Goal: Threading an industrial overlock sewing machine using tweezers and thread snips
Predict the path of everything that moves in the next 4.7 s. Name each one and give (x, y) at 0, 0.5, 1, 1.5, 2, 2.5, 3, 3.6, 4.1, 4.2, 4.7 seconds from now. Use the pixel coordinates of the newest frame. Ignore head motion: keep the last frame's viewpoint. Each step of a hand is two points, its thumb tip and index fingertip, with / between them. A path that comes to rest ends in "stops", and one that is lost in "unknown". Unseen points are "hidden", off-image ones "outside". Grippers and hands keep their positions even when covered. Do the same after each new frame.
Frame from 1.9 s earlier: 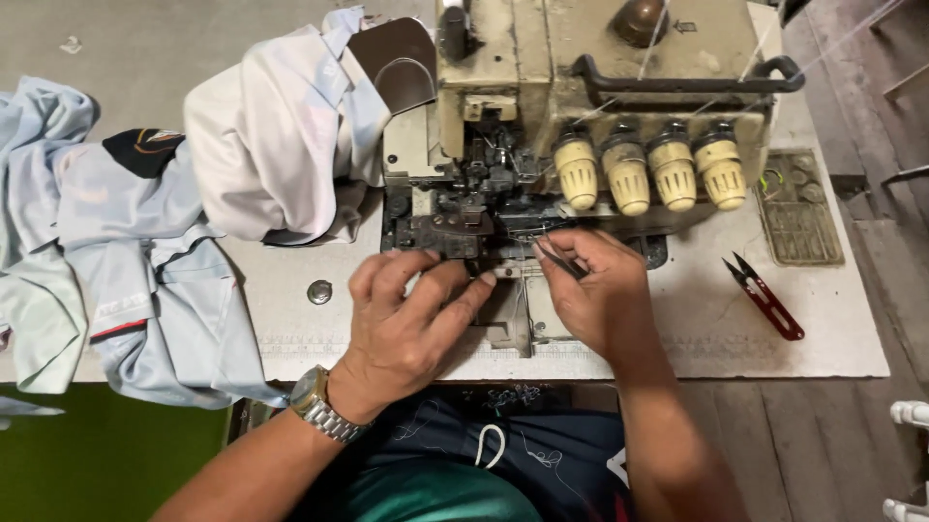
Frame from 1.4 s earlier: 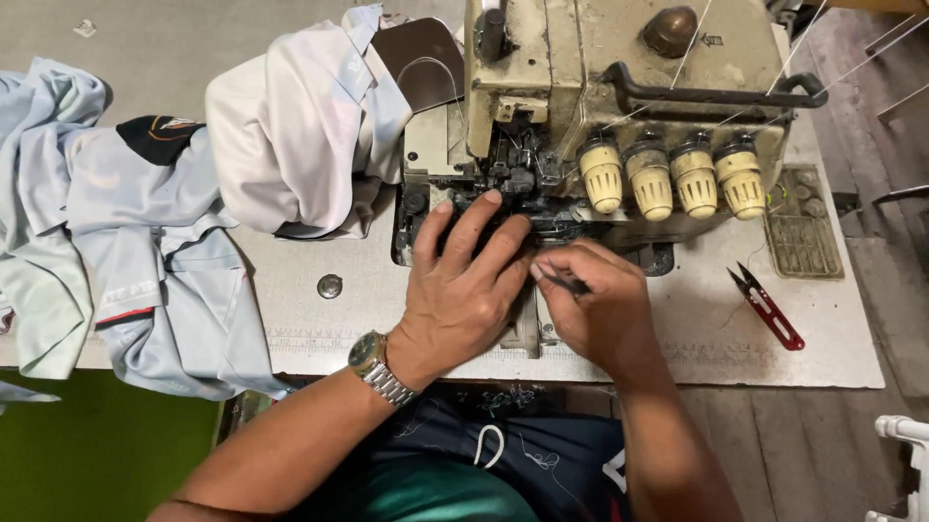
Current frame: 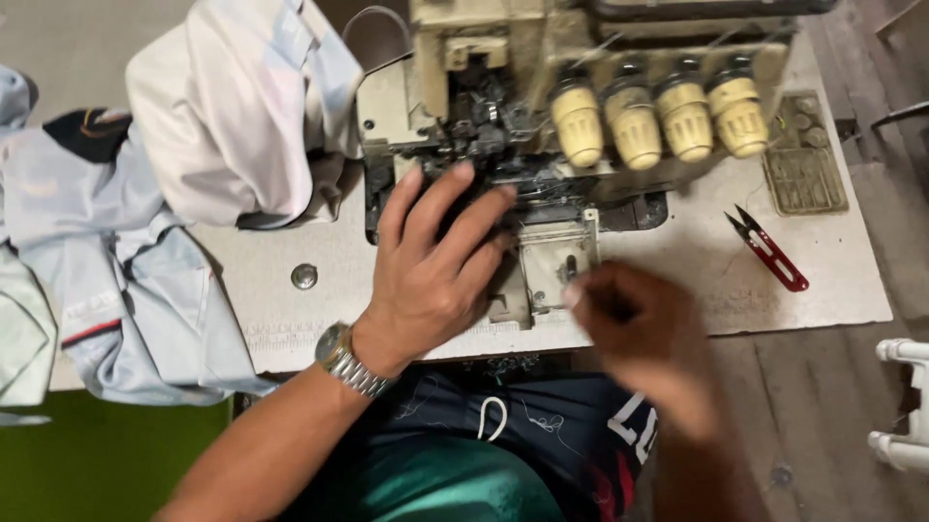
metal tweezers: (565, 280) (605, 258) (563, 290) (556, 284) (532, 229) (525, 226) stops
left hand: (507, 240)/(501, 245) (525, 277)/(529, 284) (525, 271)/(526, 272) (526, 272)/(526, 276) (481, 284)/(490, 268) (482, 296)/(488, 292) stops
right hand: (569, 294)/(570, 295) (621, 288)/(601, 248) (573, 311)/(567, 283) (565, 302)/(557, 277) (562, 251)/(547, 231) (544, 255)/(534, 216) (541, 260)/(538, 216) (536, 261)/(533, 215) (540, 261)/(544, 218) stops

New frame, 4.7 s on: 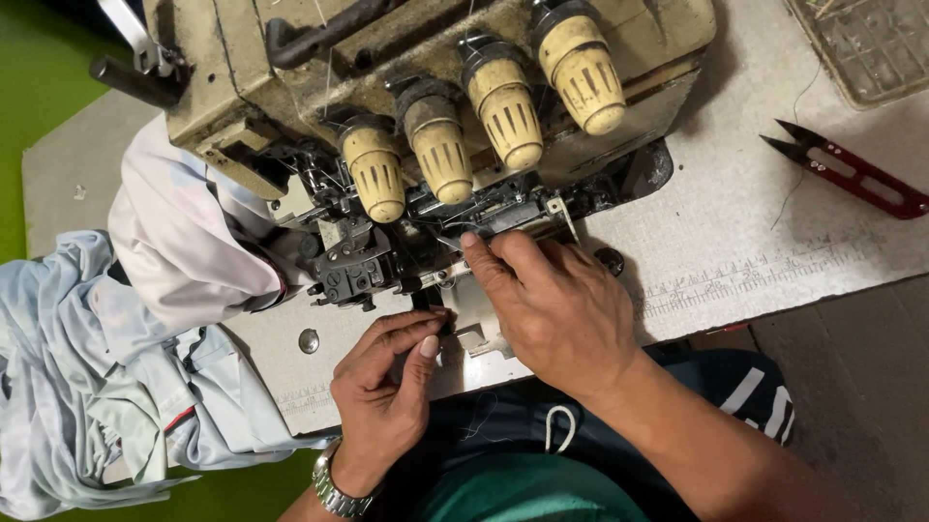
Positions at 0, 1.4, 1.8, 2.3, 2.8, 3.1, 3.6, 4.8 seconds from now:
metal tweezers: (457, 244) hidden hidden (553, 290) (555, 283) (590, 294) (435, 364) (779, 356)
thin white sewing thread: hidden hidden hidden (427, 403) (422, 406) hidden hidden (401, 432)
left hand: (433, 337)/(443, 328) (418, 340)/(416, 312) (412, 371)/(417, 362) (433, 484)/(455, 482) (457, 387)/(474, 388) (523, 412)/(541, 405) (529, 473)/(561, 468) (452, 521)/(472, 514)
right hand: (508, 268)/(464, 236) (499, 315)/(468, 293) (515, 395)/(497, 371) (555, 322)/(541, 300) (565, 307)/(552, 277) (585, 317)/(549, 299) (457, 356)/(424, 341) (767, 357)/(766, 380)

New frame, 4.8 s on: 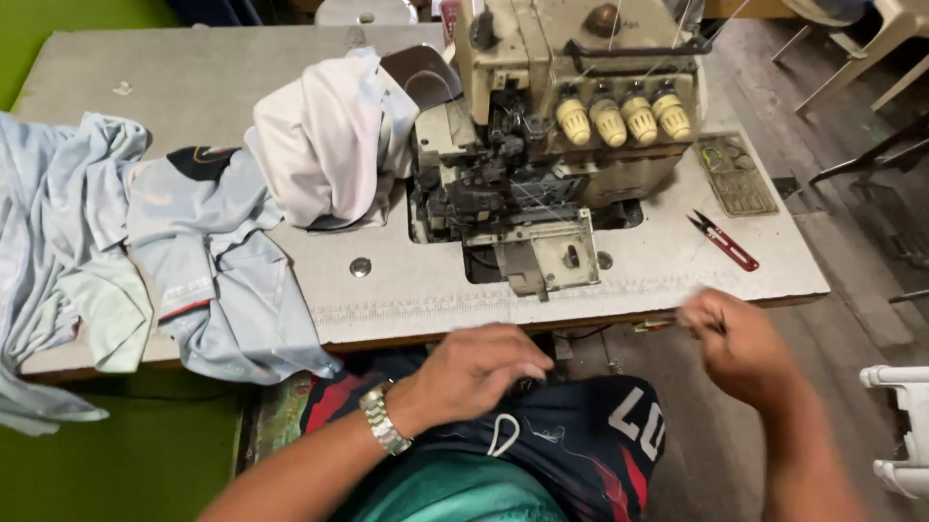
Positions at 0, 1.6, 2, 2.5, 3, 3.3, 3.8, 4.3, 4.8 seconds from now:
metal tweezers: (711, 322) hidden (742, 346) (639, 289) (626, 266) (624, 262) (698, 226) (587, 202) (616, 282)
thin white sewing thread: (509, 302) hidden hidden hidden hidden hidden hidden (546, 313) (546, 313)
left hand: (540, 365)/(552, 365) (543, 248)/(550, 250) (605, 288)/(617, 294) (586, 283)/(594, 307) (582, 258)/(594, 275) (584, 257)/(595, 273) (552, 245)/(552, 213) (470, 263)/(471, 263) (471, 268)/(471, 270)
right hand: (705, 322)/(702, 339) (808, 406)/(804, 396) (750, 359)/(718, 372) (652, 310)/(636, 288) (639, 280)/(626, 266) (633, 275)/(618, 256) (692, 227)/(671, 213) (599, 212)/(589, 204) (635, 291)/(619, 283)

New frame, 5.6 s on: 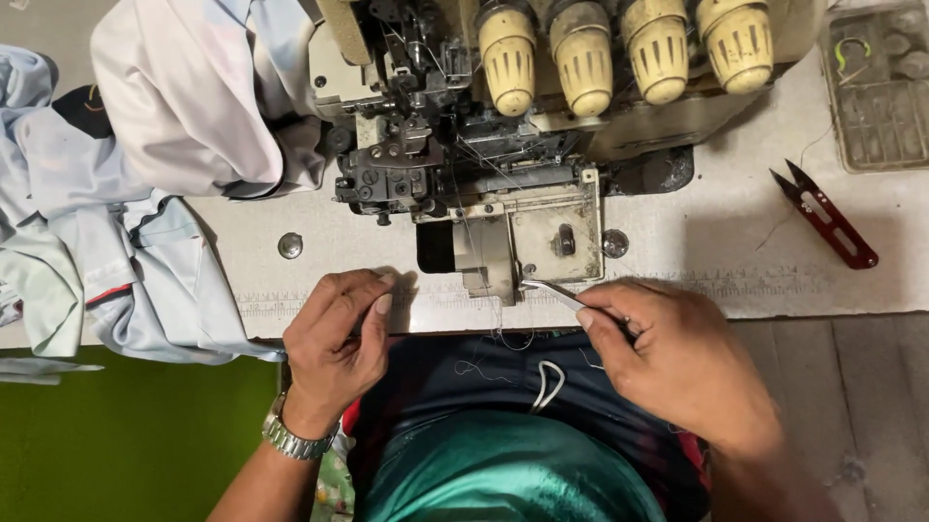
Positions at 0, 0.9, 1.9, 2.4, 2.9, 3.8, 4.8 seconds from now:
metal tweezers: (572, 297) (584, 325) (533, 182) (502, 170) (495, 168) (494, 163) (496, 171)
thin white sewing thread: (499, 328) (490, 277) (501, 224) hidden hidden hidden hidden
left hand: (382, 296)/(391, 282) (384, 299)/(392, 287) (400, 295)/(407, 282) (410, 288)/(416, 278) stops
right hand: (586, 317)/(581, 300) (615, 338)/(604, 323) (553, 202)/(536, 189) (522, 189)/(510, 173) (516, 187)/(502, 169) (509, 180)/(500, 162) (502, 183)/(502, 162)

